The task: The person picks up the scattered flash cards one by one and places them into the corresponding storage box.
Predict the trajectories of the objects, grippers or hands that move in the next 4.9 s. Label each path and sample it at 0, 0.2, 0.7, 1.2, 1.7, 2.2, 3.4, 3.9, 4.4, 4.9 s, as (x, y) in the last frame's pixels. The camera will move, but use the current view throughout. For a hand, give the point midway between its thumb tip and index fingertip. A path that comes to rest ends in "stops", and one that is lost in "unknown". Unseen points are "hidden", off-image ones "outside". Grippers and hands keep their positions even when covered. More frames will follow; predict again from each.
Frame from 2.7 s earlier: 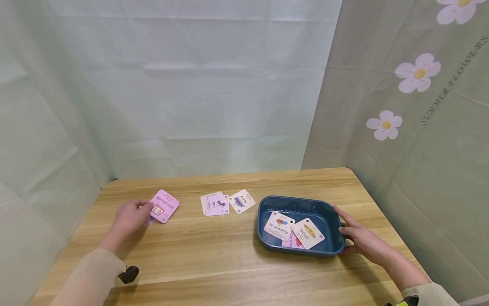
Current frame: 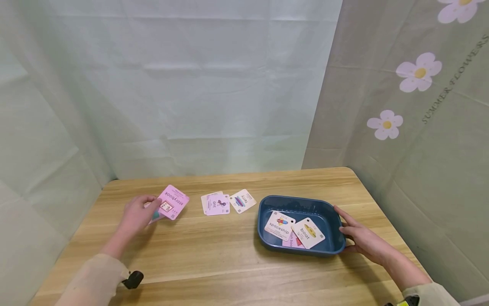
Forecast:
pink storybook flash card: (173, 202) (174, 202) (178, 200) (183, 198) (189, 197) (196, 197) (212, 201) (219, 202) (226, 201) (234, 201)
left hand: (149, 200) (151, 199) (156, 198) (161, 196) (167, 195) (175, 195) (191, 200) (198, 200) (205, 200) (213, 199)

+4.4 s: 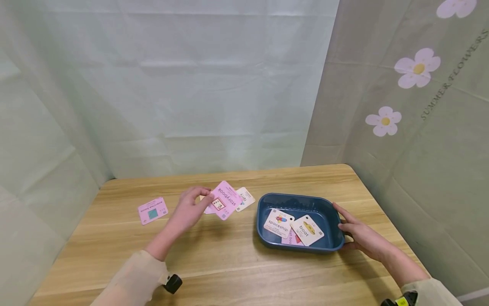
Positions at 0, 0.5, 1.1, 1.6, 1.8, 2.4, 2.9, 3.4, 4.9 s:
pink storybook flash card: (225, 200) (233, 199) (243, 199) (253, 201) (257, 202) (266, 204) (273, 209) (278, 214) (281, 228)
left hand: (204, 198) (212, 198) (222, 198) (232, 199) (236, 200) (246, 201) (254, 203) (260, 207) (269, 217)

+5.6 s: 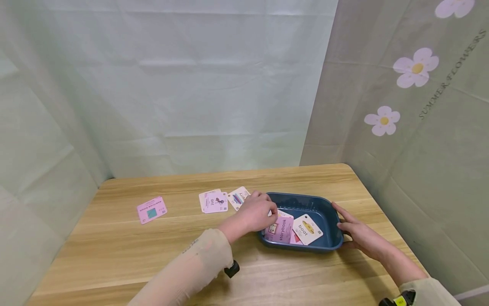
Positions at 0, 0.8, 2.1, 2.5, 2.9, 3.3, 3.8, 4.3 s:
left hand: (268, 219) (273, 212) (243, 197) (232, 190) (223, 185) (222, 190) (224, 197) (226, 201)

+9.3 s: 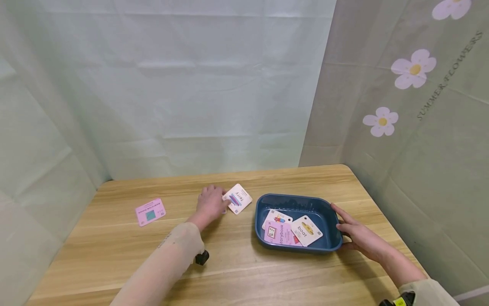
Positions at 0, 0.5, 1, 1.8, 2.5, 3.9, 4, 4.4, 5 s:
white ferry flash card: (238, 199) (235, 199) (233, 198) (230, 194) (230, 193) (235, 190) (237, 190) (242, 191) (253, 192)
left hand: (219, 198) (216, 199) (213, 197) (210, 194) (208, 193) (213, 191) (214, 191) (220, 192) (231, 192)

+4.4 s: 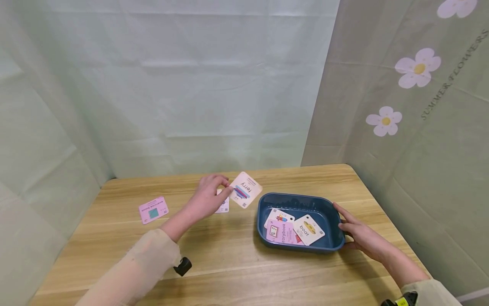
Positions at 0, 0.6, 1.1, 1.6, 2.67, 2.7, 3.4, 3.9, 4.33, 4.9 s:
white ferry flash card: (244, 190) (255, 191) (265, 192) (276, 194) (289, 210) (289, 211) (292, 221) (295, 227) (296, 231) (295, 232)
left hand: (222, 191) (233, 191) (243, 191) (254, 193) (270, 206) (270, 207) (275, 215) (279, 220) (282, 223) (282, 224)

